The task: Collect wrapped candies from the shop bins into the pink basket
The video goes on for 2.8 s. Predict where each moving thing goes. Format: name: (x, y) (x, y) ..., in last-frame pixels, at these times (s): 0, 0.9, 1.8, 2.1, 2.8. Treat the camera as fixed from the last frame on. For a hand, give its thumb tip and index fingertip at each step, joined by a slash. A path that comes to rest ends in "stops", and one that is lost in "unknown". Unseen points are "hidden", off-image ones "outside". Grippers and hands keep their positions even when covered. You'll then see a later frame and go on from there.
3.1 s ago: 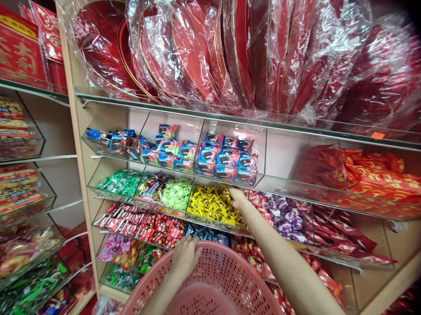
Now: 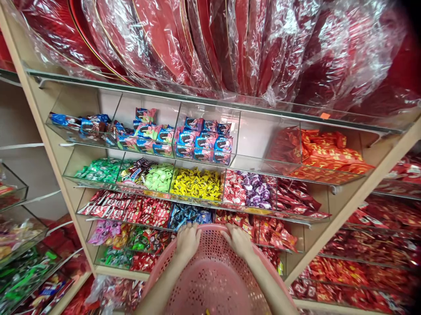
pink perforated plastic basket: (212, 277) (221, 285) (216, 276) (218, 275) (217, 269)
handful of yellow wrapped candies: (207, 312) outside (222, 312) (223, 310) (222, 303)
left hand: (200, 229)/(198, 227) (216, 225)/(207, 227) (213, 221)/(203, 219) (214, 219)/(204, 217) (214, 217)/(204, 216)
right hand: (224, 230)/(226, 229) (220, 229)/(221, 227) (214, 191)/(206, 190) (212, 189)/(202, 185) (209, 185)/(201, 186)

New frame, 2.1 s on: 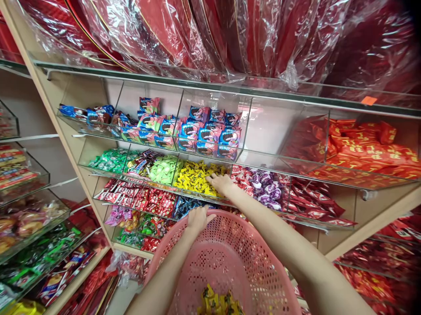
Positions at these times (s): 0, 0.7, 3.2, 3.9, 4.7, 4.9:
pink perforated plastic basket: (217, 269) (217, 263) (216, 267) (210, 263) stops
left hand: (217, 214)/(207, 210) (217, 212)/(208, 210) (213, 214)/(204, 212) (208, 213)/(198, 211) (213, 212)/(204, 209) (214, 212)/(204, 210)

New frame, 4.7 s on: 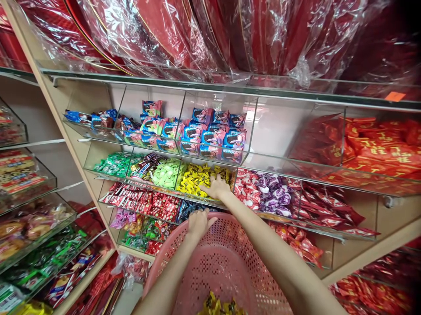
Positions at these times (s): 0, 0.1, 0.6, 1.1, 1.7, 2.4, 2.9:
right hand: (201, 184)/(211, 178) (200, 187)/(211, 178) (202, 187)/(209, 178) (202, 186)/(205, 181) (202, 185)/(205, 180) (206, 172)/(211, 170) (211, 165)/(213, 164)

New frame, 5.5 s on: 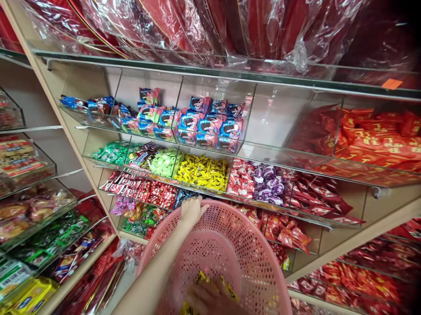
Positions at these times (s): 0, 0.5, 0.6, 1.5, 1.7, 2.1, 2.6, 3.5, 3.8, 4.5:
pink perforated plastic basket: (210, 261) (210, 265) (211, 265) (209, 260) (209, 257) (204, 250) (196, 243) (202, 243) stops
left hand: (210, 204)/(201, 203) (208, 205)/(199, 203) (209, 205)/(200, 203) (206, 207)/(198, 205) (203, 206)/(198, 205) (199, 206)/(192, 204) (191, 205)/(186, 205) (196, 203)/(190, 202) (199, 202)/(193, 201) (200, 202)/(193, 200)
right hand: outside/(183, 299) outside/(180, 296) outside/(178, 296) outside/(191, 289) (198, 224)/(193, 206) (195, 166)/(199, 158) (188, 163)/(192, 155) (192, 169)/(192, 162) (197, 174)/(194, 166) (202, 178)/(194, 171)

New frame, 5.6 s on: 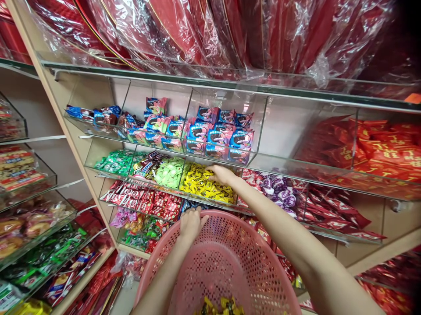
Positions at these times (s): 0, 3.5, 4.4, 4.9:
pink perforated plastic basket: (216, 269) (215, 266) (210, 260) (209, 263)

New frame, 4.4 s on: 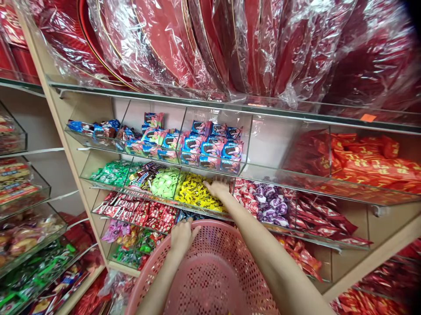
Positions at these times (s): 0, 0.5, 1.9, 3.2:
right hand: (204, 180)/(215, 178) (201, 185)/(211, 183) (196, 194)/(199, 184) (200, 179)/(204, 175)

